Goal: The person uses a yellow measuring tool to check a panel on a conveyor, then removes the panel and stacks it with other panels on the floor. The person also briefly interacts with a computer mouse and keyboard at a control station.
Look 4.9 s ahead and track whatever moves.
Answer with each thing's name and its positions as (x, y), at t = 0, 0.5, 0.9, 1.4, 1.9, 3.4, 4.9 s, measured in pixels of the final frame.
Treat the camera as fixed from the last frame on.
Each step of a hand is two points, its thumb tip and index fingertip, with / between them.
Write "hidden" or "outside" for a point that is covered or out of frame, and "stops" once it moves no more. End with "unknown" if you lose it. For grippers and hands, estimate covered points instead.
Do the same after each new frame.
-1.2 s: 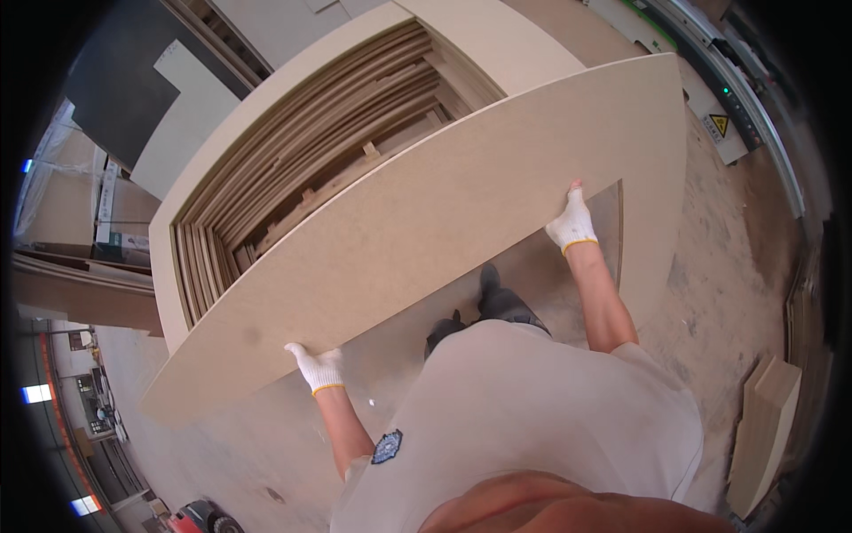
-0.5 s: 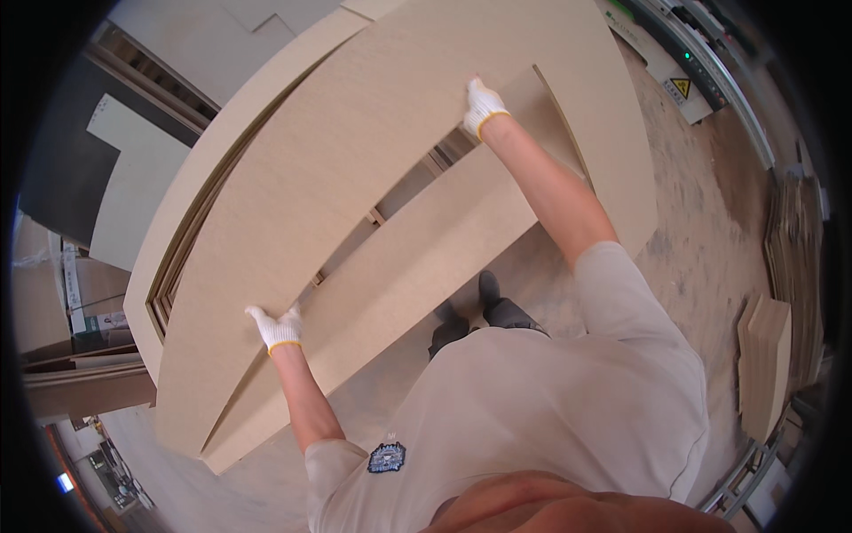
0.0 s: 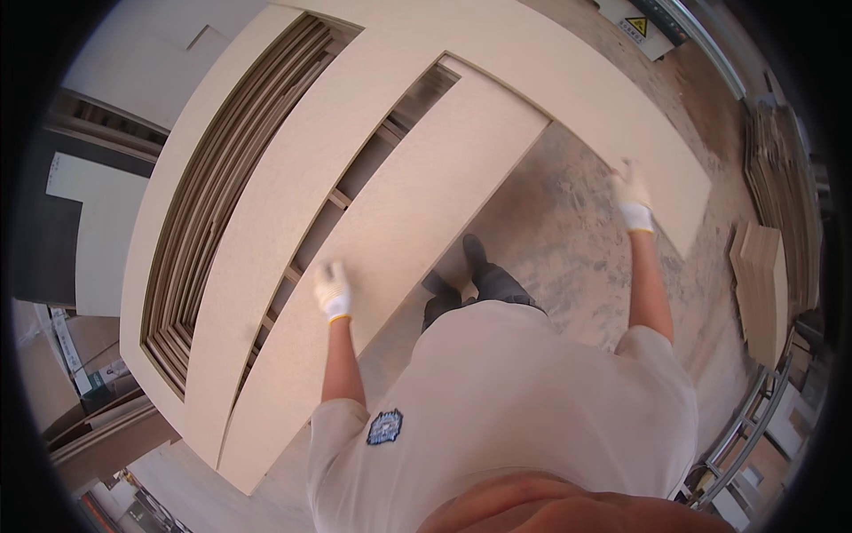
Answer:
L-shaped beige fibreboard panel: (339, 113) (420, 78) (411, 79) (455, 184) (702, 329) outside outside
left hand: (336, 262)/(329, 263) (385, 243)/(371, 248) (469, 205)/(449, 206) (584, 242)/(569, 243) (599, 290)/(586, 290) (482, 109)/(473, 131) (510, 121)/(490, 143)
right hand: (613, 170)/(624, 158) (670, 191)/(677, 190) (673, 169)/(673, 168) (665, 151)/(662, 154) (642, 220)/(634, 225) (552, 52)/(549, 64) (570, 64)/(569, 53)

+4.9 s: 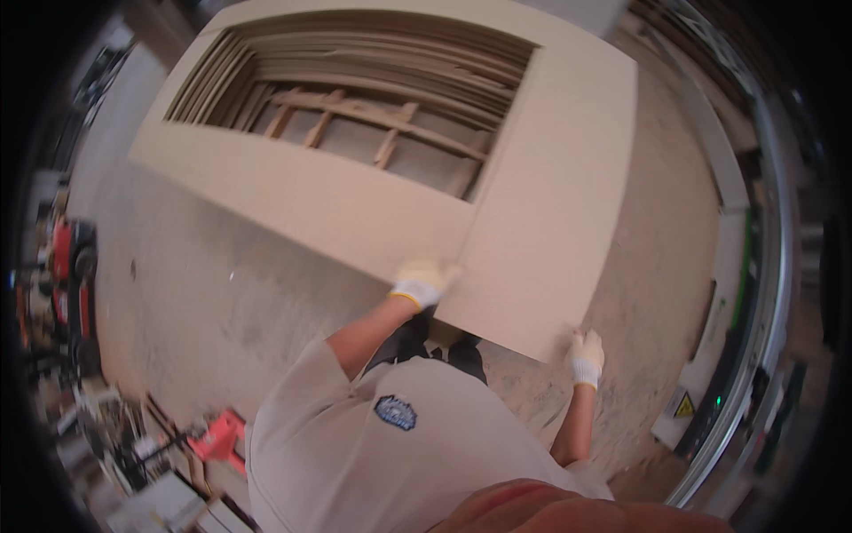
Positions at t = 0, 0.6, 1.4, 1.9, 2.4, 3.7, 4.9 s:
L-shaped beige fibreboard panel: (439, 8) (500, 10) (565, 34) (311, 111) (159, 404) hidden hidden
left hand: (458, 273)/(435, 261) (462, 191)/(440, 197) (449, 288)/(446, 264) (442, 326)/(436, 318) (344, 466)/(348, 460) outside outside
right hand: (577, 333)/(594, 330) (563, 321)/(564, 321) (550, 315)/(557, 310) (550, 300)/(564, 289) (345, 476)/(353, 475) (336, 529)/(335, 524) outside

